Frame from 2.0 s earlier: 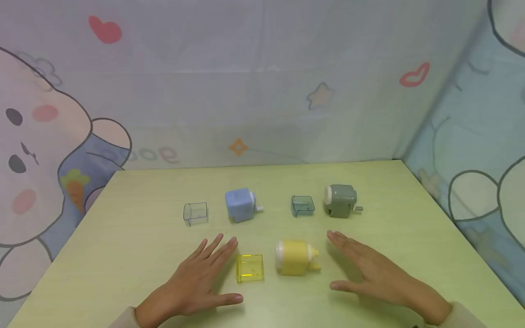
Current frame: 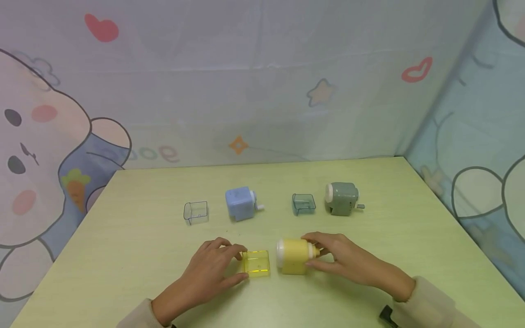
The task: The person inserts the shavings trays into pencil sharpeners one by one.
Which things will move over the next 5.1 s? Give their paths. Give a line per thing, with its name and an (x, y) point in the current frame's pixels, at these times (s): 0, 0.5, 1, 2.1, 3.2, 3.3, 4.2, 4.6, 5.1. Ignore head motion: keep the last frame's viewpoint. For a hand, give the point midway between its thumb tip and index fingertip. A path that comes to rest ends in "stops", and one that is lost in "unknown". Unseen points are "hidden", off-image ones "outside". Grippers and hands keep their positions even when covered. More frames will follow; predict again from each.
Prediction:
transparent yellow shavings tray: (256, 263) (259, 262) (261, 261) (266, 260) (271, 261) stops
left hand: (256, 256) (258, 255) (260, 253) (267, 254) (273, 253) (273, 253) stops

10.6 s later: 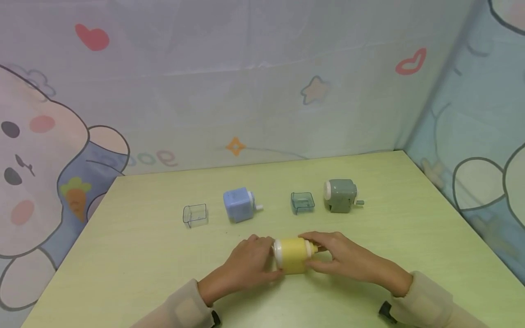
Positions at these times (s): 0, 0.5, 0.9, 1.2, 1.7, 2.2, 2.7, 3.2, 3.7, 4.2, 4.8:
left hand: (284, 252) (282, 251) (276, 245) (275, 240) (275, 236) (278, 231) (282, 224) (285, 222) (287, 220) (290, 217) (291, 214)
right hand: (305, 243) (314, 244) (320, 244) (323, 243) (328, 240) (332, 233) (339, 228) (348, 223) (355, 215) (357, 207) (357, 199)

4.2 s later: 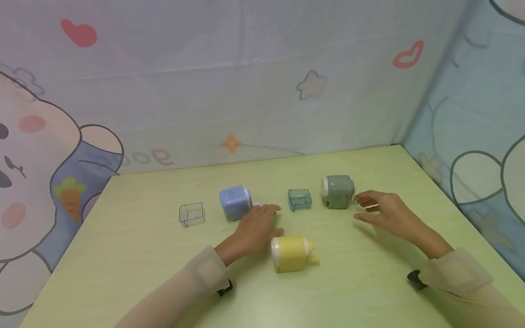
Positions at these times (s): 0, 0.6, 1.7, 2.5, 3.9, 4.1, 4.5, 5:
left hand: (287, 215) (288, 212) (292, 206) (294, 199) (297, 195) stops
right hand: (354, 203) (355, 195) (349, 185) stops

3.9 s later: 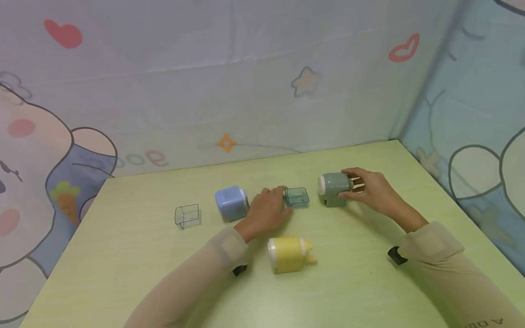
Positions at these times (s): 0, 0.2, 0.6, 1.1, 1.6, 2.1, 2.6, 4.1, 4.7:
transparent green shavings tray: (296, 197) (296, 197) (297, 196) (297, 197) (298, 196) (302, 198) (304, 198) (311, 196) (312, 197)
left hand: (294, 194) (294, 194) (294, 194) (296, 193) (297, 194) (300, 195) (303, 195) (309, 194) (310, 195)

